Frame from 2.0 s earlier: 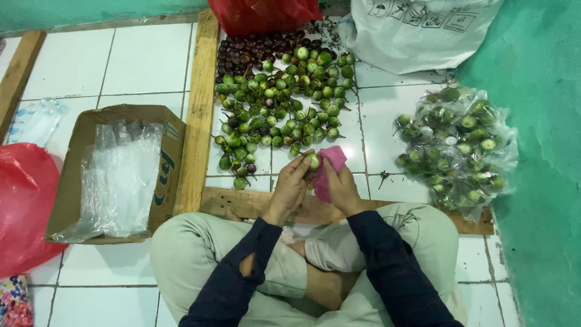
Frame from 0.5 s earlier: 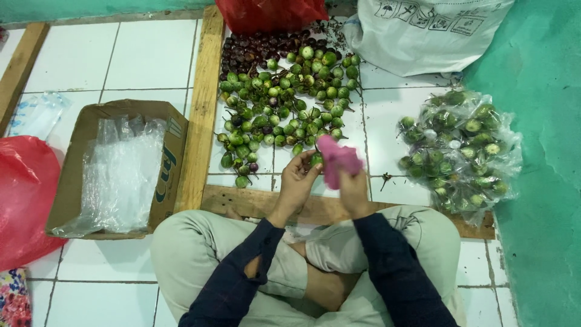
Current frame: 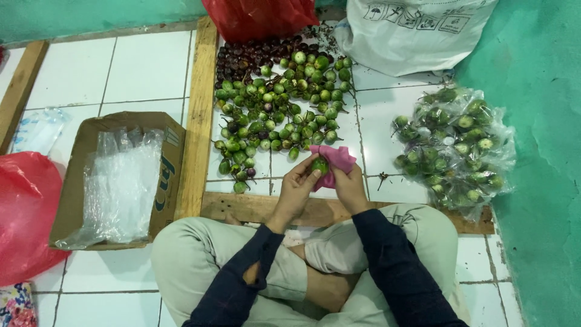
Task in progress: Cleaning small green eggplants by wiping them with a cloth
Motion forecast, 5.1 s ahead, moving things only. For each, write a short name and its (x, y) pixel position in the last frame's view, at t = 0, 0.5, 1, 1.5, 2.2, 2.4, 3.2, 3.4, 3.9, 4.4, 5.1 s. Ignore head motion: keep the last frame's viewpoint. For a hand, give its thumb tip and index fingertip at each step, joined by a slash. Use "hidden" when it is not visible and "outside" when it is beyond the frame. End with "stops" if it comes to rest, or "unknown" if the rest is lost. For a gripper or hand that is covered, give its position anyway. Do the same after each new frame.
pink cloth: (334, 162) (318, 169) (323, 167) (325, 167) (324, 169) (333, 166) (336, 167) (340, 169) (331, 169) (333, 169) (346, 160)
small green eggplant: (320, 166) (304, 165) (306, 164) (308, 163) (307, 166) (313, 163) (314, 166) (320, 168) (314, 167) (316, 164) (319, 161)
left hand: (320, 171)/(317, 154) (307, 165)/(305, 150) (311, 163)/(311, 151) (317, 166)/(310, 151) (303, 162)/(306, 154) (318, 168)/(313, 154) (322, 173)/(317, 155) (326, 176)/(316, 151) (319, 174)/(318, 155) (321, 179)/(321, 159) (313, 164)/(316, 151)
right hand: (325, 160)/(321, 154) (316, 173)/(312, 157) (317, 168)/(317, 161) (314, 169)/(316, 160) (316, 166)/(315, 158) (320, 161)/(318, 158) (321, 167)/(322, 161) (325, 160)/(324, 157) (318, 166)/(318, 155) (320, 166)/(319, 157) (343, 152)/(343, 146)

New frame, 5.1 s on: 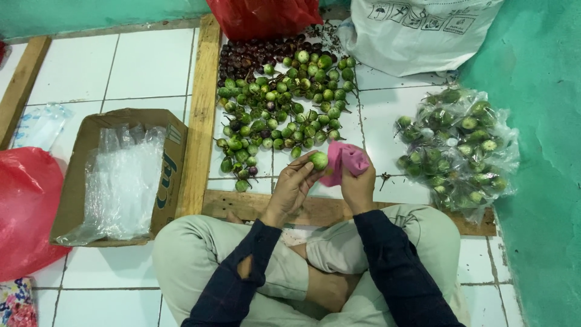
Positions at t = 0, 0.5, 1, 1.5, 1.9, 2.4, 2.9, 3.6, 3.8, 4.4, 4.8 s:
pink cloth: (346, 161) (315, 173) (325, 170) (316, 175) (335, 171) (334, 165) (334, 171) (331, 184) (330, 189) (327, 188) (326, 176)
small green eggplant: (319, 161) (314, 160) (310, 160) (312, 161) (314, 161) (317, 162) (321, 168) (279, 214) (280, 213) (283, 211) (285, 210)
left hand: (312, 164)/(316, 151) (305, 162)/(305, 153) (307, 162)/(307, 154) (313, 169)/(311, 155) (324, 176)/(323, 158) (319, 172)/(316, 154) (321, 176)/(319, 162) (282, 212)/(274, 205) (286, 211)/(274, 205) (290, 204)/(272, 202) (286, 198)/(271, 196)
right hand: (343, 152)/(343, 146) (311, 178)/(314, 155) (322, 171)/(320, 157) (307, 179)/(308, 157) (322, 172)/(318, 158) (319, 169)/(319, 157) (326, 163)/(326, 168) (327, 179)/(337, 176) (327, 183)/(328, 188) (327, 182)/(329, 179) (325, 167)/(326, 168)

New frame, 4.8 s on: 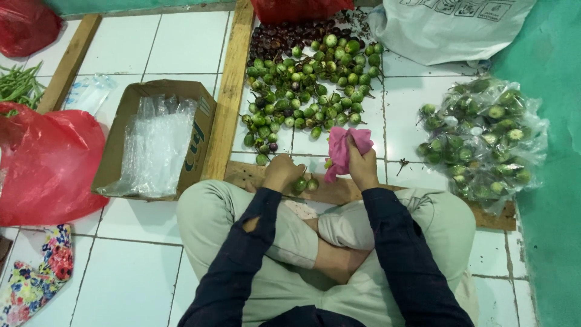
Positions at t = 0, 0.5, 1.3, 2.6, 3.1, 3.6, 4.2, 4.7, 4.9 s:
pink cloth: (345, 148) (334, 133) (324, 122) (353, 125) (341, 133) (346, 129) (351, 134) (330, 134) (324, 137)
small green eggplant: hidden hidden (291, 129) (323, 127) (330, 132) (333, 128) (339, 132) hidden hidden
left hand: (304, 167)/(290, 166) (264, 140)/(261, 147) (295, 131)/(288, 132) (322, 130)/(320, 118) (333, 141)/(332, 125) (333, 135)/(334, 124) (337, 136)/(339, 120) (326, 127)/(327, 122) (316, 126)/(320, 124)
right hand: (345, 138)/(345, 142) (333, 122)/(330, 127) (322, 112)/(318, 116) (352, 110)/(348, 113) (333, 125)/(336, 132) (336, 120)/(336, 121) (343, 122)/(341, 124) (325, 135)/(328, 116) (318, 142)/(321, 121)

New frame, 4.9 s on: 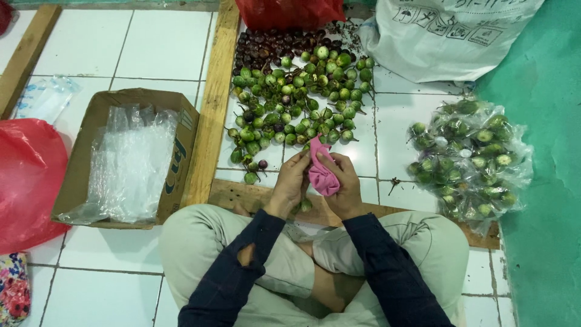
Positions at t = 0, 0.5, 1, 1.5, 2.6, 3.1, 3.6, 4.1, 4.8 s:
pink cloth: (322, 170) (331, 168) (338, 168) (332, 169) (343, 162) (336, 166) (329, 167) (349, 169) (342, 170)
small green eggplant: hidden hidden (322, 156) hidden (328, 158) (332, 160) (335, 162) (339, 163) (330, 159)
left hand: (311, 153)/(315, 151) (314, 149)/(319, 152) (319, 152)/(320, 150) (319, 155)/(316, 153) (333, 165)/(329, 153) (330, 164)/(326, 151) (322, 162)/(320, 152) (338, 171)/(341, 156) (327, 166)/(329, 150)
right hand: (316, 175)/(319, 153) (332, 167)/(327, 150) (334, 162)/(336, 153) (327, 167)/(326, 155) (337, 156)/(339, 155) (329, 163)/(327, 157) (320, 170)/(325, 148) (348, 156)/(343, 158) (327, 162)/(326, 164)

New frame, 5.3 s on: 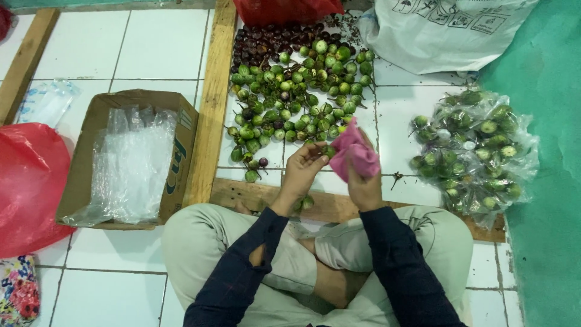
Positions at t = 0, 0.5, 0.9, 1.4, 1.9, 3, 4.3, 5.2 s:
pink cloth: (353, 153) (346, 165) (352, 163) (354, 158) (341, 158) (352, 162) (343, 178) (356, 185)
small green eggplant: (329, 151) (337, 163) (336, 157) (337, 157) hidden (325, 171) (322, 203) hidden
left hand: (327, 158)/(324, 142) (343, 171)/(340, 152) (336, 165)/(334, 150) (337, 165)/(336, 152) (328, 163)/(324, 146) (329, 173)/(325, 163) (319, 212)/(325, 196) (167, 190)/(162, 186)
right hand: (344, 157)/(347, 143) (346, 147)/(339, 150) (341, 145)/(339, 150) (341, 148)/(343, 155) (326, 154)/(330, 149) (339, 153)/(347, 152) (342, 181)/(358, 167) (175, 186)/(179, 178)

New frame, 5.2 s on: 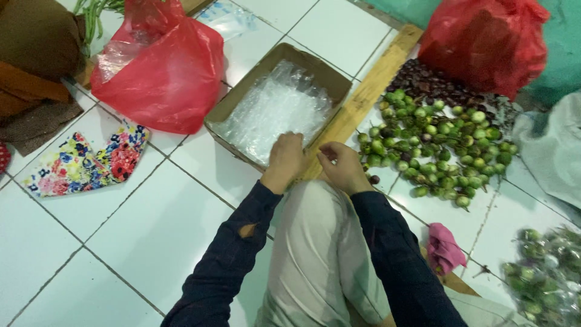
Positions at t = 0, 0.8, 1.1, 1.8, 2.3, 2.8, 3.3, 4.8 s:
small green eggplant: hidden (414, 246) (414, 246) (414, 246) (414, 246) (414, 246) (414, 246) (400, 241)
small clear plastic bag: hidden hidden (297, 117) (322, 118) (443, 153) (478, 205) (444, 203) (452, 212)
left hand: (305, 152)/(299, 146) (285, 144)/(285, 150) (290, 147)/(286, 151) (301, 143)/(299, 148) (436, 154)/(429, 138) (479, 207)/(485, 204) (427, 202)/(431, 196) (444, 202)/(444, 200)
right hand: (318, 153)/(320, 149) (302, 118)/(303, 120) (305, 117)/(321, 118) (338, 115)/(335, 112) (454, 167)/(451, 156) (485, 220)/(489, 211) (454, 220)/(453, 213) (401, 246)/(402, 236)

